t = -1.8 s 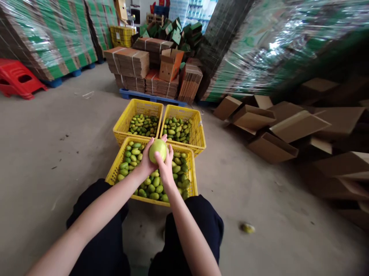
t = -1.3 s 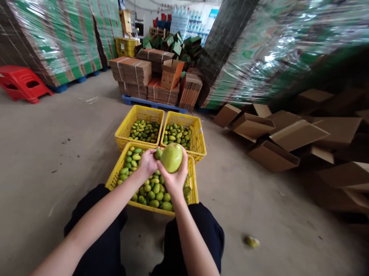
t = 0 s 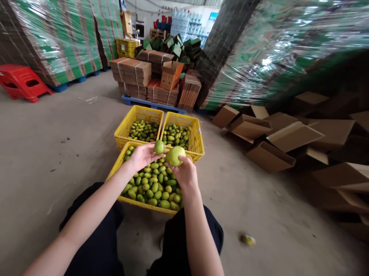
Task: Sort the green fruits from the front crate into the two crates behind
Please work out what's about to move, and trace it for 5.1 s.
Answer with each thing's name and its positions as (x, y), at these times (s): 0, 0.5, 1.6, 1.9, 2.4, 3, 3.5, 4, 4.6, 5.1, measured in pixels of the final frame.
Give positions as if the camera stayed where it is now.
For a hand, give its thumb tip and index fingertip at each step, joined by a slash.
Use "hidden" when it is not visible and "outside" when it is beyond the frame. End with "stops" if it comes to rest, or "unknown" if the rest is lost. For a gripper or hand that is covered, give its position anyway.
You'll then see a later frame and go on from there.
large green mango: (175, 156) (178, 165) (173, 163) (176, 164) (170, 163) (168, 163) (176, 157) (177, 155) (179, 164) (182, 168)
small dark green mango: (160, 147) (155, 155) (153, 157) (151, 157) (153, 161) (153, 158) (159, 151) (158, 145) (148, 153) (152, 160)
left hand: (155, 146)/(161, 144) (156, 147)/(160, 152) (152, 152)/(155, 151) (153, 147)/(154, 153) (159, 148)/(160, 160) (153, 153)/(156, 152) (165, 158)/(162, 145) (154, 146)/(157, 141) (149, 144)/(152, 150) (158, 150)/(157, 155)
right hand: (178, 155)/(175, 151) (182, 152)/(176, 156) (182, 152)/(175, 155) (181, 153)/(173, 155) (173, 155)/(166, 157) (172, 156)/(163, 156) (167, 159)/(181, 150) (180, 155)/(183, 152) (185, 154)/(175, 154) (192, 158)/(180, 159)

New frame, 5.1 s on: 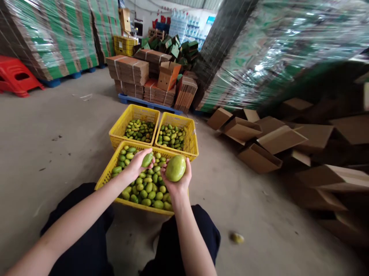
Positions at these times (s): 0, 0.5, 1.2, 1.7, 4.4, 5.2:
large green mango: (176, 168) (167, 176) (157, 166) (162, 165) (172, 132) (172, 132)
left hand: (153, 149)/(151, 155) (145, 148)/(150, 149) (144, 139)/(147, 151) (142, 154)/(147, 155) (124, 172)/(124, 167) (122, 170)/(122, 167)
right hand: (186, 158)/(175, 159) (170, 163)/(168, 163) (151, 168)/(156, 159) (165, 157)/(158, 158) (176, 155)/(173, 157) (165, 173)/(165, 169)

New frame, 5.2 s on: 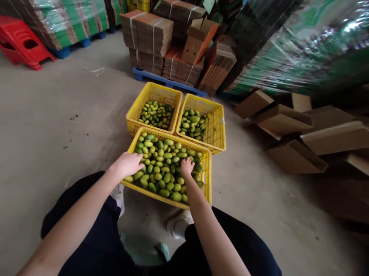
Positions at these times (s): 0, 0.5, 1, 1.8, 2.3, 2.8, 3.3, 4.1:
large yellow-green mango: hidden hidden (206, 158) (207, 170) (207, 163) (207, 169) (208, 166) (212, 162)
small yellow-green mango: hidden hidden hidden hidden (186, 152) (188, 164) (190, 158) (192, 154)
left hand: (143, 164)/(142, 158) (144, 163)/(143, 158) (153, 167)/(150, 161) (165, 175)/(164, 172) (192, 164)/(189, 147) (189, 170)/(203, 152) (196, 167)/(197, 143) (198, 166)/(190, 147)
right hand: (184, 165)/(184, 160) (185, 167)/(184, 162) (200, 164)/(204, 157) (206, 166)/(203, 165) (197, 168)/(210, 158) (201, 172)/(212, 160) (199, 170)/(209, 157) (204, 168)/(221, 157)

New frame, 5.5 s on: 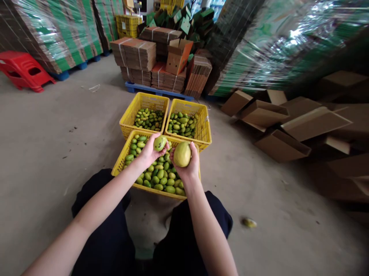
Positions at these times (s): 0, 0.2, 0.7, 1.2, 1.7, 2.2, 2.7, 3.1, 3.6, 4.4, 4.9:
large yellow-green mango: (182, 154) (178, 154) (182, 155) (180, 153) (179, 151) (184, 147) (182, 145) (180, 143) (181, 153) (179, 154) (174, 152)
small yellow-green mango: (160, 143) (162, 143) (159, 143) (163, 143) (164, 145) (162, 137) (170, 142) (166, 131) (158, 138) (154, 142) (151, 143)
left hand: (162, 132)/(166, 141) (160, 134)/(168, 138) (162, 133)/(161, 137) (162, 132)/(168, 136) (162, 140)/(167, 142) (171, 143)/(164, 132) (171, 147)/(172, 135) (167, 138)/(162, 127) (160, 130)/(162, 136) (157, 128)/(161, 137) (149, 135)/(157, 137)
right hand: (190, 140)/(180, 145) (186, 140)/(178, 144) (188, 141)/(181, 145) (190, 141)/(178, 144) (184, 145)/(175, 146) (181, 144)/(184, 141) (179, 150)/(184, 137) (175, 150)/(187, 139) (185, 144)/(179, 145) (182, 143)/(178, 145) (182, 141)/(171, 144)

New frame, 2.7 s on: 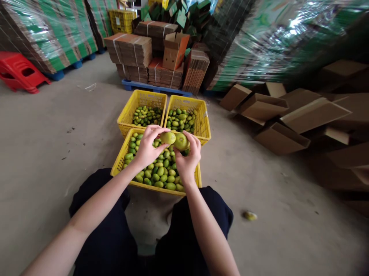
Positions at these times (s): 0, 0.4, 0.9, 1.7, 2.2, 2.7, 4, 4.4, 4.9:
large yellow-green mango: (180, 141) (178, 139) (180, 149) (177, 151) (172, 149) (176, 148) (178, 144) (177, 149) (173, 173)
small yellow-green mango: (168, 138) (164, 127) (156, 135) (152, 139) (149, 141) (150, 137) (164, 136) (163, 145) (150, 159)
left hand: (170, 144)/(170, 132) (164, 135)/(159, 124) (158, 127)/(160, 133) (154, 124)/(158, 134) (147, 132)/(155, 134) (150, 127)/(154, 133) (168, 143)/(167, 132) (166, 154)/(164, 141) (145, 161)/(150, 155)
right hand: (178, 146)/(182, 133) (173, 146)/(185, 135) (183, 140)/(178, 141) (180, 139)/(176, 141) (181, 137)/(170, 141) (178, 138)/(173, 141) (171, 148)/(179, 136) (170, 157)/(181, 145) (177, 173)/(177, 166)

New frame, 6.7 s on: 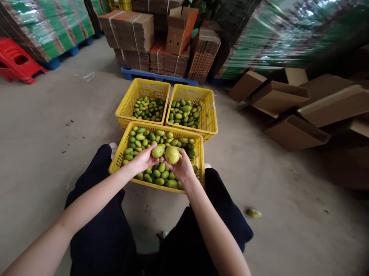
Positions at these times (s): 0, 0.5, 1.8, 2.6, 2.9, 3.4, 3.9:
large yellow-green mango: (172, 155) (177, 149) (190, 156) (179, 159) (159, 188) (187, 110) (187, 110)
small yellow-green mango: (159, 151) (160, 144) (164, 184) hidden hidden hidden hidden
left hand: (158, 144)/(162, 148) (159, 135)/(162, 142) (168, 190)/(172, 188) unknown
right hand: (176, 147)/(171, 149) (179, 144)/(178, 142) (194, 143)/(186, 144) (179, 149)/(174, 150) (151, 183)/(153, 183) (191, 138)/(185, 141) (173, 182)/(172, 175)

